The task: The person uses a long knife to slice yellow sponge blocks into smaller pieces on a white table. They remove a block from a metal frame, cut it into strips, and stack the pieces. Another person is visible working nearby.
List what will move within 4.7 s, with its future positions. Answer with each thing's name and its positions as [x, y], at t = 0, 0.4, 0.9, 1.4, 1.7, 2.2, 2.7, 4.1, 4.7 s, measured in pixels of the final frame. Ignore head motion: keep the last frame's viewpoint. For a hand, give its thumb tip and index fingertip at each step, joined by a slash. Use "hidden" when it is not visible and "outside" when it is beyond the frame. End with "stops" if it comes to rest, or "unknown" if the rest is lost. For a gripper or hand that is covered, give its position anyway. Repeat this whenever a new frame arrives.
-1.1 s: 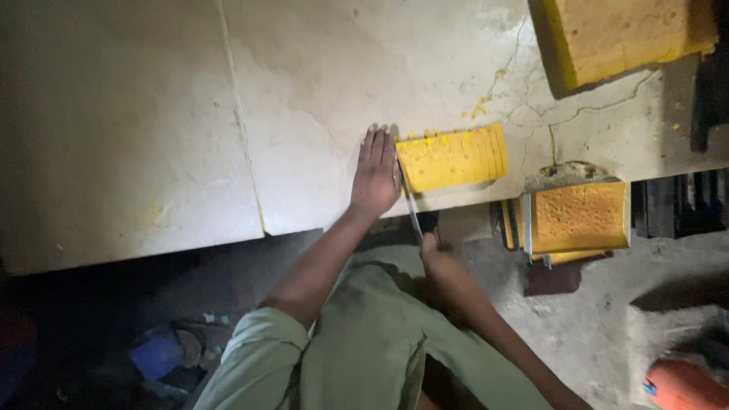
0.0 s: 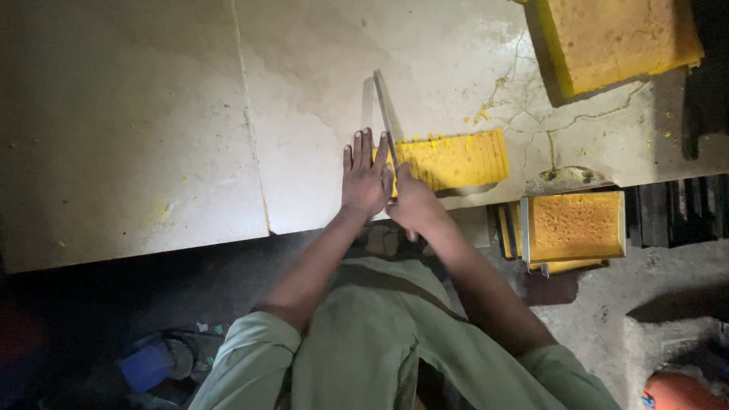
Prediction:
long knife: [387, 134] [398, 194] [397, 196] [390, 137] [383, 159] [394, 220] [447, 151] [221, 52] [559, 30]
sliced yellow sponge block: [442, 163] [442, 163] [442, 163] [442, 163] [442, 163] [442, 163] [442, 163] [89, 23] [131, 15]
left hand: [388, 168]/[382, 133] [389, 171]/[381, 137] [385, 170]/[378, 138] [374, 168]/[362, 135] [377, 169]/[368, 137] [377, 171]/[373, 138] [369, 181]/[361, 148] [114, 113]/[60, 91] [311, 183]/[282, 158]
right hand: [396, 212]/[407, 191] [405, 264]/[415, 230] [396, 275]/[407, 234] [391, 215]/[406, 194] [379, 221]/[394, 194] [400, 289]/[407, 260] [433, 228]/[449, 205] [267, 110]/[269, 101] [553, 92]/[558, 97]

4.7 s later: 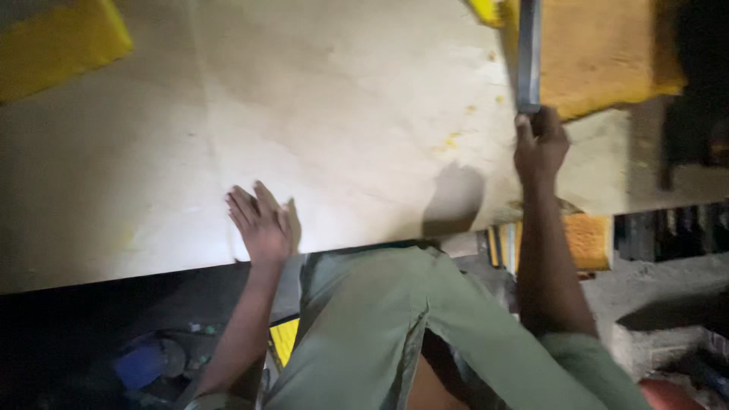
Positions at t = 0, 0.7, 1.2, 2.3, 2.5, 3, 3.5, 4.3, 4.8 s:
long knife: [529, 57] [559, 167] [583, 108] [477, 183] [443, 201] [446, 181] [447, 182] [435, 153] [436, 199]
orange-topped yellow sponge block: [552, 55] [552, 55] [558, 43] [410, 191] [385, 204] stops
yellow sponge end slice: hidden hidden hidden hidden hidden hidden [445, 183] [468, 49] [468, 49]
left hand: [283, 204]/[254, 180] [494, 184]/[508, 164] [543, 21]/outside [446, 210]/[455, 155] [431, 230]/[432, 172] [441, 196]/[434, 165] [443, 214]/[445, 186] [430, 188]/[423, 155] [432, 193]/[424, 160]
right hand: [523, 118]/[528, 124] [542, 226]/[551, 229] [554, 167]/[559, 151] [478, 250]/[484, 234] [447, 264]/[455, 251] [451, 244]/[457, 225] [441, 250]/[451, 242] [437, 222]/[444, 200] [443, 259]/[449, 239]

